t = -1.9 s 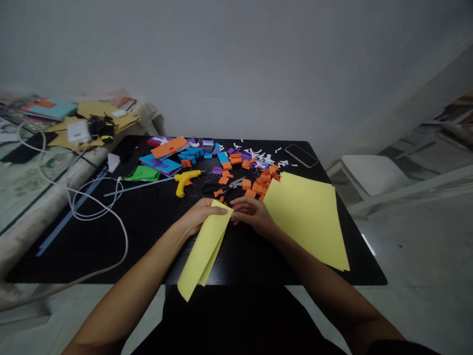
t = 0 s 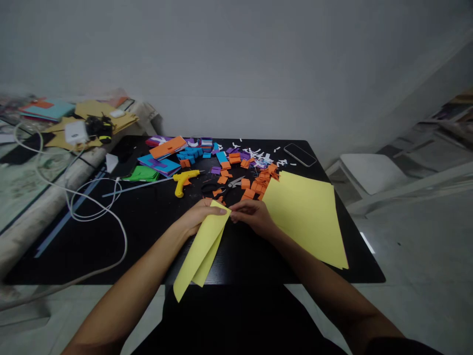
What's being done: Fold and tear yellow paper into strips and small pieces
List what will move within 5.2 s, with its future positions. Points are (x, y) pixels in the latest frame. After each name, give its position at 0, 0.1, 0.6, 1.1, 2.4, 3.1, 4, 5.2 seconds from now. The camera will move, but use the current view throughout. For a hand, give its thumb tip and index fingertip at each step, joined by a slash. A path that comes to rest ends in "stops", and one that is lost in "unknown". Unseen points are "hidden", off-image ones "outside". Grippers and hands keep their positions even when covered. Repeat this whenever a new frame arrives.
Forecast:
folded yellow paper: (202, 247) (202, 247) (202, 247) (203, 247) (210, 241) (215, 252) (242, 232) (253, 242)
left hand: (228, 213)/(227, 215) (228, 213)/(227, 215) (227, 213)/(227, 214) (228, 212)/(227, 214) (224, 197)/(222, 203) (238, 216)/(224, 222) (230, 203)/(221, 208) (232, 213)/(232, 204)
right hand: (230, 216)/(230, 210) (230, 216)/(229, 210) (229, 216)/(230, 211) (232, 213)/(231, 210) (235, 207)/(238, 210) (228, 209)/(233, 212) (226, 215)/(225, 205) (234, 207)/(235, 202)

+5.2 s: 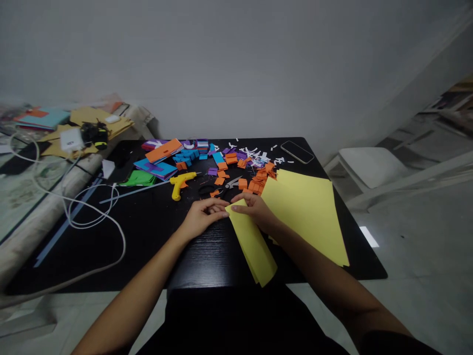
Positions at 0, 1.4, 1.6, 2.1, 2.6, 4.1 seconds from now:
folded yellow paper: (252, 243) (253, 243) (252, 243) (252, 243) (252, 243) (245, 235)
left hand: (229, 215)/(229, 205) (230, 215)/(229, 207) (229, 215)/(229, 207) (229, 215)/(229, 208) (230, 215)/(230, 208) (220, 203)/(215, 213)

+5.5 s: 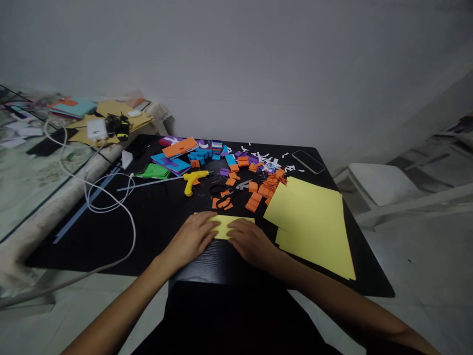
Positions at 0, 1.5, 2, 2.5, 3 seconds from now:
folded yellow paper: (224, 228) (225, 250) (227, 260) (225, 232) (225, 231)
left hand: (215, 231)/(220, 224) (218, 280)/(224, 250) (210, 260)/(222, 253) (216, 222)/(218, 222) (214, 221)/(218, 220)
right hand: (229, 239)/(226, 240) (234, 290)/(229, 256) (248, 248)/(238, 247) (239, 221)/(235, 221) (238, 221)/(235, 220)

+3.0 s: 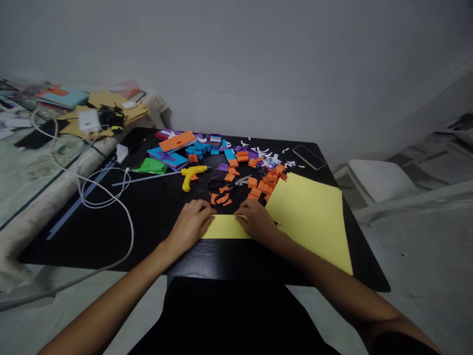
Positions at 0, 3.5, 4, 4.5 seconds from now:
left hand: (212, 217)/(217, 216) (220, 234)/(224, 221) stops

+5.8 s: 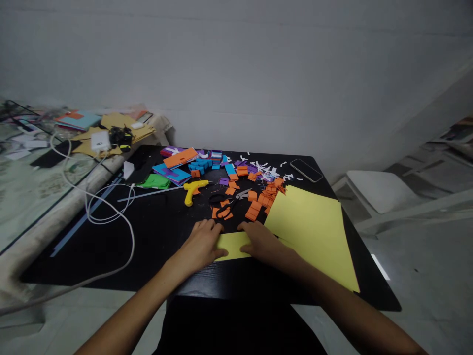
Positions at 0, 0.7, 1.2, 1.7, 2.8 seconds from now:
folded yellow paper: (231, 246) (232, 246) (231, 236) stops
right hand: (244, 248)/(238, 233) (243, 248)/(240, 236) (248, 251)/(241, 247) (243, 241)/(233, 237) (251, 240)/(241, 228)

